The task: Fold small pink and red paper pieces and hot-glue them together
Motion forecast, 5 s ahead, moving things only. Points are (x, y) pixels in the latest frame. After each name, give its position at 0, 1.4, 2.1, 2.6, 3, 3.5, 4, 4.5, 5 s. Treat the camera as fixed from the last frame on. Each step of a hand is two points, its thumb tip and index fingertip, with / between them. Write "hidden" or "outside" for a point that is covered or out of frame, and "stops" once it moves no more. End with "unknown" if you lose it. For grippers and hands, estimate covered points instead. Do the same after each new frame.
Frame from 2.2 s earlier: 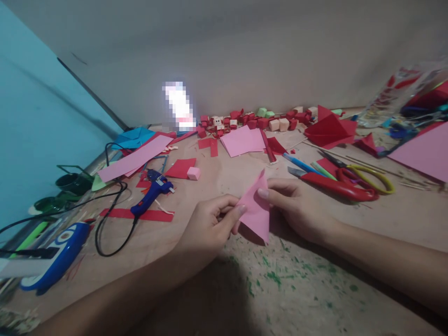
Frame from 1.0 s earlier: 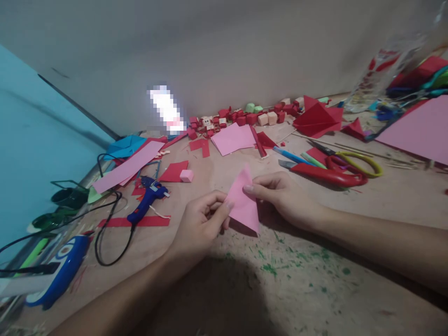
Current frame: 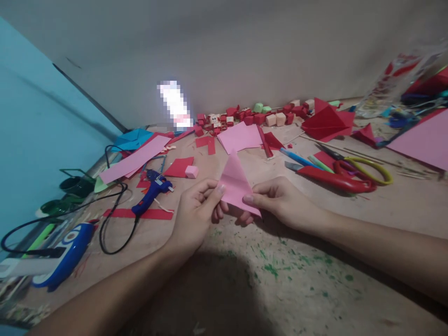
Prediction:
pink creased paper square: (236, 185) (229, 176) (233, 183) (241, 201) (250, 217) (244, 206) (230, 214) (188, 173) (233, 194)
left hand: (227, 185)/(227, 197) (220, 180)/(221, 189) (244, 201)/(239, 220) (253, 215)/(241, 235) (256, 233)/(242, 250) (257, 224)/(246, 235) (225, 184)/(221, 189) (179, 153)/(170, 163) (224, 177)/(224, 182)
right hand: (240, 195)/(239, 215) (240, 199)/(239, 214) (241, 204)/(249, 219) (248, 196)/(259, 207) (253, 181)/(260, 188) (248, 193)/(253, 202) (241, 209)/(243, 222) (243, 208)/(247, 219) (244, 198)/(251, 208)

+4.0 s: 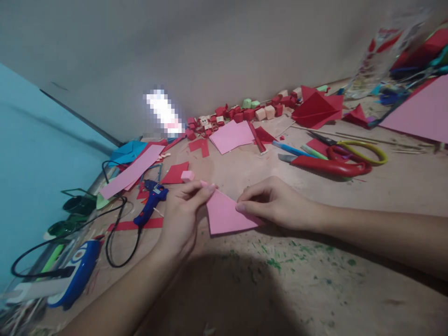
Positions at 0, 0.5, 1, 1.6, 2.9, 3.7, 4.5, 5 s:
pink creased paper square: (225, 214) (180, 179) (227, 194) (225, 190) (235, 192) (227, 198) (236, 190) (227, 189)
left hand: (217, 185)/(214, 190) (169, 160)/(161, 172) (215, 178)/(217, 183) (226, 189)/(221, 194) (225, 190)/(220, 182) (214, 184)/(209, 170) (229, 192)/(232, 189) (221, 187)/(219, 185)
right hand: (236, 207)/(240, 220) (238, 206)/(243, 217) (238, 196)/(246, 206) (231, 221)/(223, 173) (244, 191)/(243, 194) (249, 199)/(237, 189) (242, 186)/(235, 179) (238, 199)/(224, 171)

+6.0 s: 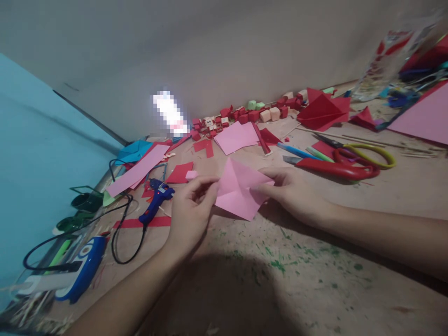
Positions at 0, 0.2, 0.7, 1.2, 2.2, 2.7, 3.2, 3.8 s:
pink creased paper square: (240, 189) (242, 187) (241, 184) (240, 177) (238, 194) (245, 196) (242, 189) (238, 189)
left hand: (220, 184)/(223, 182) (223, 184)/(219, 176) (221, 185)/(220, 181) (229, 189)/(226, 190) (216, 183)/(219, 184) (226, 187)/(224, 172) (234, 194)/(233, 195) (224, 191)/(223, 191)
right hand: (250, 189)/(244, 187) (254, 190)/(249, 186) (255, 187)/(252, 184) (253, 184)/(247, 156) (266, 190)/(247, 184) (245, 188)/(246, 198) (244, 179)/(239, 191) (248, 193)/(244, 193)

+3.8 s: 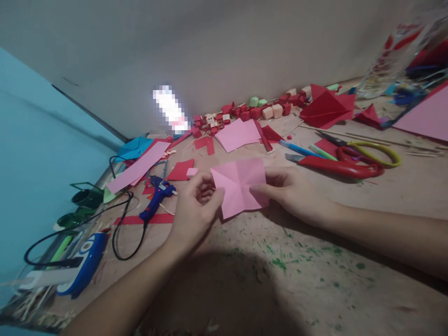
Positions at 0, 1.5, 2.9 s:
pink creased paper square: (240, 187) (238, 194) (244, 223)
left hand: (226, 188)/(225, 189) (224, 182)/(220, 174) (255, 249)/(246, 212)
right hand: (250, 190)/(246, 191) (248, 183)/(241, 180) (263, 231)/(251, 232)

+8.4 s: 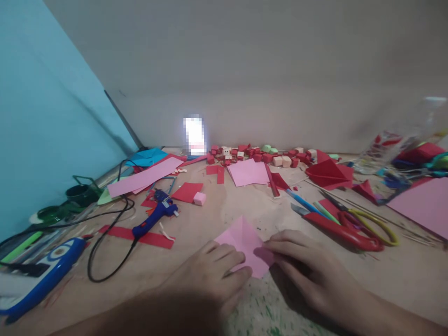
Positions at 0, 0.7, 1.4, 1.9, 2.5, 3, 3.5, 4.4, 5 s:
pink creased paper square: (244, 245) (246, 248) (238, 227) (223, 201) (240, 192) stops
small pink paper cube: (199, 199) (199, 199) (199, 199) (199, 199) (221, 215) (249, 236) (247, 240) (226, 220) hidden
small red folded paper: (279, 181) (279, 181) (279, 181) (279, 181) (278, 192) (276, 203) (261, 231) (260, 232) (256, 246)
left hand: (243, 284)/(249, 272) (242, 294)/(251, 278) (240, 272)/(242, 247) (235, 252)/(234, 222) (213, 187)/(211, 178) (253, 244)/(255, 214) (247, 231)/(245, 232) (227, 215)/(233, 215) (246, 242)/(244, 223)
right hand: (278, 256)/(260, 253) (276, 261)/(263, 265) (279, 264)/(259, 256) (279, 208)/(269, 201) (304, 163)/(299, 161) (288, 214)/(291, 203) (282, 255)/(270, 249) (276, 243)/(269, 231) (267, 244)/(258, 243)

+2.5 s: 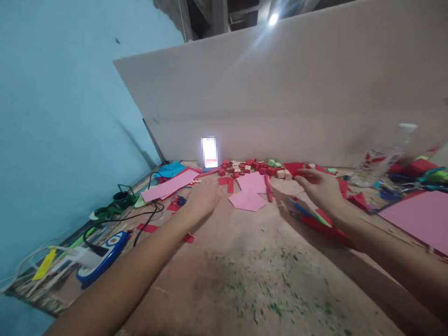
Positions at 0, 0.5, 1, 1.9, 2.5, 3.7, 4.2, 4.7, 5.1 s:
small pink paper cube: (232, 217) (253, 231) (251, 234) (235, 221) hidden (232, 217) stops
small red folded paper: (278, 200) (276, 210) (263, 231) (263, 232) (259, 243) (263, 240) (261, 246) (260, 255) (261, 255)
left hand: (224, 195)/(223, 188) (256, 237)/(257, 215) (251, 226)/(250, 230) (236, 217)/(241, 218) (250, 237)/(250, 223) (249, 238)/(252, 237) (257, 243)/(257, 248) (255, 245)/(256, 253) (254, 245)/(256, 252)
right hand: (298, 177)/(294, 175) (284, 217)/(286, 208) (277, 245)/(268, 239) (273, 237)/(268, 228) (267, 238)/(259, 237) (264, 229)/(261, 241) (260, 238)/(261, 249) (258, 243)/(261, 255) (262, 239)/(264, 255)

